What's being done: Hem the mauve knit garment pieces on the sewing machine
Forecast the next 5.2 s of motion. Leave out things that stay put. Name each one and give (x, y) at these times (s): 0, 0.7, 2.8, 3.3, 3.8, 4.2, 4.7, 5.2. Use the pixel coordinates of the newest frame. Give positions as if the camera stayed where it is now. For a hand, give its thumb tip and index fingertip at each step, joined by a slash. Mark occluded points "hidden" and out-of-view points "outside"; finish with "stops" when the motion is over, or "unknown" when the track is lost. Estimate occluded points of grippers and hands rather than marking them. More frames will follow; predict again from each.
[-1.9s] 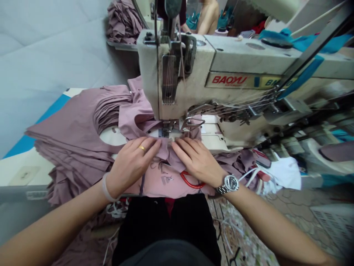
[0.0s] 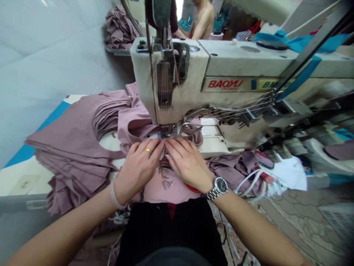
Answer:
mauve knit garment piece: (133, 125) (133, 124) (140, 131) (140, 131) (140, 131) hidden hidden hidden
mauve knit garment piece: hidden hidden (118, 99) (134, 117) (130, 120) (134, 123) stops
left hand: (158, 156)/(165, 143) (161, 157)/(164, 149) (101, 97)/(105, 97) (114, 116)/(119, 113) (100, 133)/(114, 121) (151, 159)/(161, 148) (150, 154)/(161, 147) (155, 158)/(164, 146)

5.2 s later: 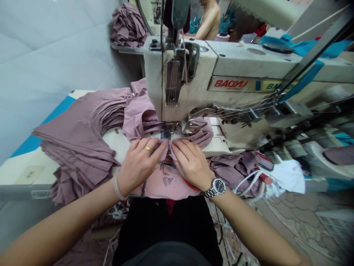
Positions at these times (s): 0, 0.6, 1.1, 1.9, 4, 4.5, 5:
mauve knit garment piece: hidden hidden hidden hidden hidden (128, 107) (139, 119)
left hand: (157, 154)/(166, 143) (159, 155)/(168, 142) (158, 151)/(167, 139) (166, 153)/(166, 141) unknown
right hand: (175, 156)/(171, 145) (172, 156)/(168, 144) (171, 153)/(168, 140) (170, 149)/(166, 142) unknown

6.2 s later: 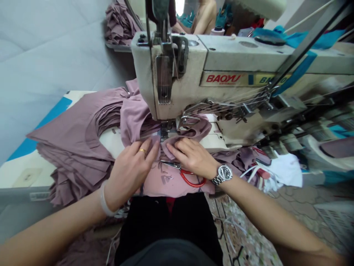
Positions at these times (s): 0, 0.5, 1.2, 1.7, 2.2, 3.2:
left hand: (149, 156)/(159, 142) (153, 153)/(162, 142) (155, 153)/(164, 141) (156, 150)/(163, 137) (159, 153)/(163, 145) (164, 151)/(162, 137)
right hand: (178, 153)/(167, 147) (172, 152)/(165, 143) (168, 153)/(164, 143) (165, 150)/(164, 138) (167, 149)/(162, 144) (171, 141)/(163, 136)

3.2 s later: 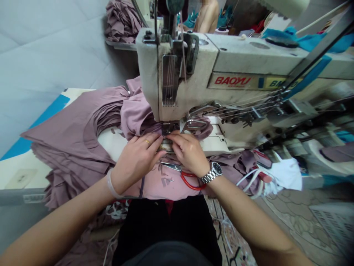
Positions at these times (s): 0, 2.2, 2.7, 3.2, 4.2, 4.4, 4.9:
mauve knit garment piece: hidden (118, 98) (135, 119) (138, 120) (138, 115) stops
left hand: (165, 153)/(164, 138) (96, 100)/(89, 103) (153, 156)/(153, 137) (156, 163)/(163, 147) (157, 155)/(165, 142) (157, 155)/(165, 142) (158, 154)/(165, 145)

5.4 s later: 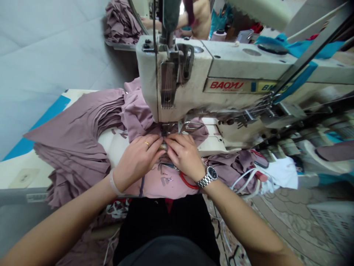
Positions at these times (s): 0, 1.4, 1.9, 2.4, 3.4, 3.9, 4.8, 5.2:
mauve knit garment piece: hidden (116, 99) (128, 96) (134, 114) (125, 111) (136, 120) stops
left hand: (164, 152)/(163, 141) (117, 88)/(117, 89) unknown

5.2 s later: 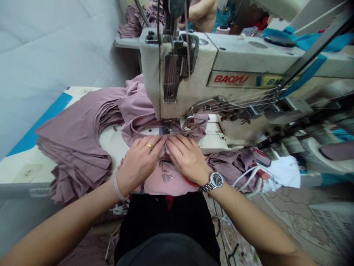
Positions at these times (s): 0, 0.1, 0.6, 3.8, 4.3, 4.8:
mauve knit garment piece: hidden hidden hidden (120, 91) (135, 116) (142, 120)
left hand: (158, 151)/(165, 139) (157, 151)/(165, 139) (159, 150)/(165, 139) (91, 80)/(93, 72) (109, 120)/(110, 117) unknown

